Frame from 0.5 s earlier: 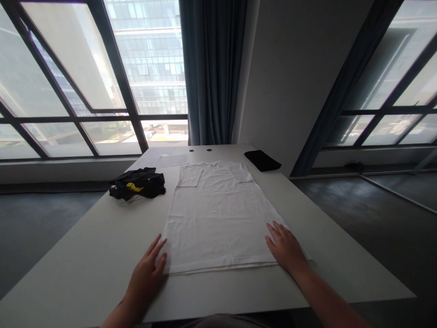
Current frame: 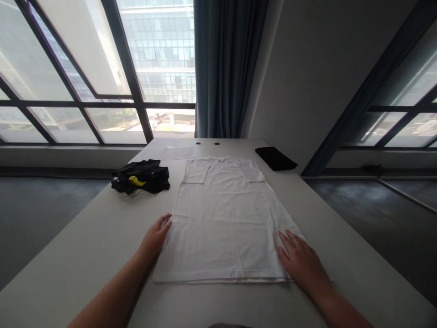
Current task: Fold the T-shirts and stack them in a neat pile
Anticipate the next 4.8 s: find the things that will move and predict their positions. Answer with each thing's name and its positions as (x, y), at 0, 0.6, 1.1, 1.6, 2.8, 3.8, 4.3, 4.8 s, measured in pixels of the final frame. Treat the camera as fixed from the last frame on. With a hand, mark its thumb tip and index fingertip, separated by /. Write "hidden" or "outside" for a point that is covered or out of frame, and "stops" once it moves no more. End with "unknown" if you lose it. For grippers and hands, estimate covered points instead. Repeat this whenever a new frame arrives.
white T-shirt: (224, 214) (224, 214) (221, 214) (225, 201) (236, 211) (238, 215) (242, 212) (245, 220)
left hand: (172, 220)/(172, 216) (178, 209)/(176, 200) (175, 211)/(173, 202) (184, 217)/(182, 219) (235, 237)/(233, 235) (214, 288)/(213, 274) (208, 273)/(210, 280) (194, 288)/(202, 292)
right hand: (281, 245)/(279, 234) (254, 221)/(248, 210) (206, 184)/(205, 186) (182, 176)/(184, 169) unknown

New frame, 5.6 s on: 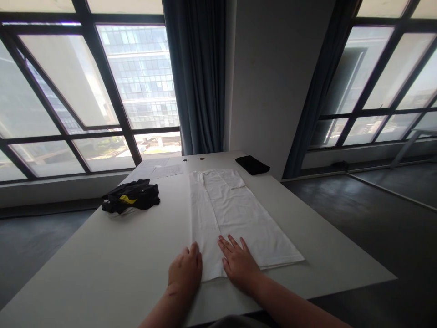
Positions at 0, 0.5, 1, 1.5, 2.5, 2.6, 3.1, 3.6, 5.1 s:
white T-shirt: (225, 219) (220, 223) (221, 221) (221, 220) (211, 224) (209, 223) (207, 220) stops
left hand: (197, 253)/(196, 247) (178, 259)/(179, 262) (253, 278)/(260, 273) (278, 279)/(285, 279) (221, 275)/(224, 275) (213, 280)/(217, 280) (211, 278)/(218, 262) (211, 270)/(215, 269) (208, 298)/(217, 270)
right hand: (224, 259)/(216, 241) (228, 248)/(225, 237) (269, 213)/(263, 212) (266, 205)/(260, 208) (220, 176)/(220, 177) (213, 180)/(213, 179) (211, 192)/(211, 187) (213, 190)/(211, 186) (232, 297)/(215, 265)

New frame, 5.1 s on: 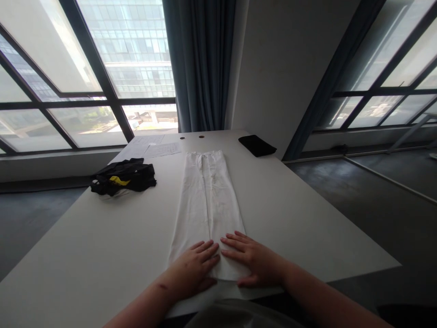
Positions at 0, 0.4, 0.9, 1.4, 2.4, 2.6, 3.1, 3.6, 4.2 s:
white T-shirt: (207, 205) (209, 206) (210, 210) (213, 221) (211, 205) (210, 206) (211, 206) (211, 216) (211, 217)
left hand: (213, 285)/(222, 258) (186, 262)/(207, 248) (168, 278)/(193, 269) (181, 284)/(198, 285) (184, 234)/(180, 219) (181, 239)/(182, 228) (184, 243)/(183, 233) (181, 253)/(180, 252) (207, 249)/(205, 230)
right hand: (238, 285)/(219, 254) (248, 253)/(233, 249) (248, 265)/(230, 258) (257, 276)/(258, 282) (242, 211)/(237, 205) (243, 213)/(238, 206) (248, 239)/(244, 234) (251, 248)/(249, 250) (221, 251)/(216, 231)

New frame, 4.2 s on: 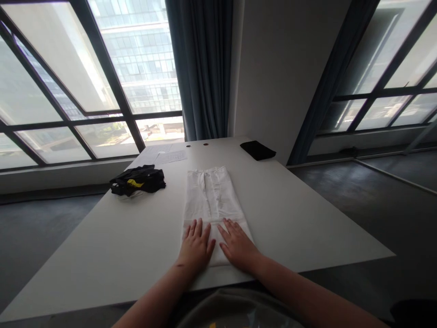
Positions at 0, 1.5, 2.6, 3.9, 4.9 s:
white T-shirt: (213, 211) (213, 217) (212, 210) (213, 219) (214, 226)
left hand: (210, 239)/(208, 223) (193, 187)/(193, 182) (188, 178)/(187, 173) (188, 199)/(185, 199) (207, 200)/(210, 191)
right hand: (222, 240)/(218, 224) (228, 186)/(226, 179) (227, 175)/(226, 166) (236, 191)/(236, 192) (217, 191)/(215, 184)

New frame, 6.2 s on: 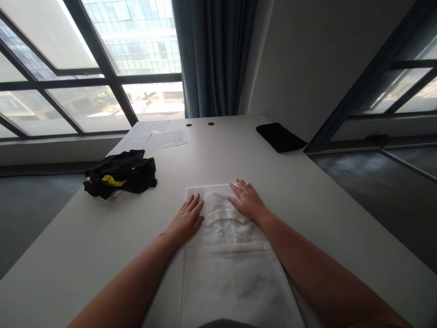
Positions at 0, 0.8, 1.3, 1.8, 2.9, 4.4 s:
white T-shirt: (225, 251) (228, 245) (227, 249) (230, 250) (232, 229) (227, 230)
left hand: (201, 217)/(203, 201) (184, 270)/(187, 232) (179, 298)/(202, 279) (185, 298)/(197, 284) (211, 206)/(212, 200) (191, 210)/(189, 202)
right hand: (230, 198)/(231, 185) (271, 229)/(258, 218) (277, 300)/(259, 283) (287, 306)/(275, 294) (253, 207)/(248, 195) (260, 208)/(260, 204)

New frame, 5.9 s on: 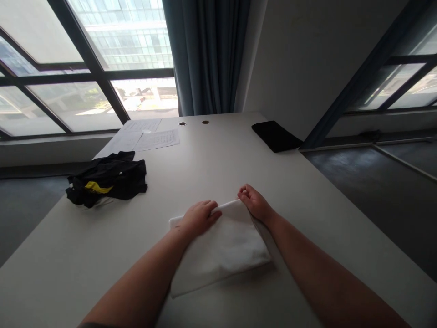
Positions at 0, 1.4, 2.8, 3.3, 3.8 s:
white T-shirt: (218, 246) (211, 235) (210, 205) stops
left hand: (220, 212)/(217, 213) (184, 207)/(180, 215) (189, 204)/(185, 190) (189, 205)/(186, 189) (189, 205)/(189, 190)
right hand: (238, 193)/(239, 196) (233, 206)/(225, 193) (234, 198)/(228, 188) (230, 206)/(225, 195) (232, 202)/(226, 188)

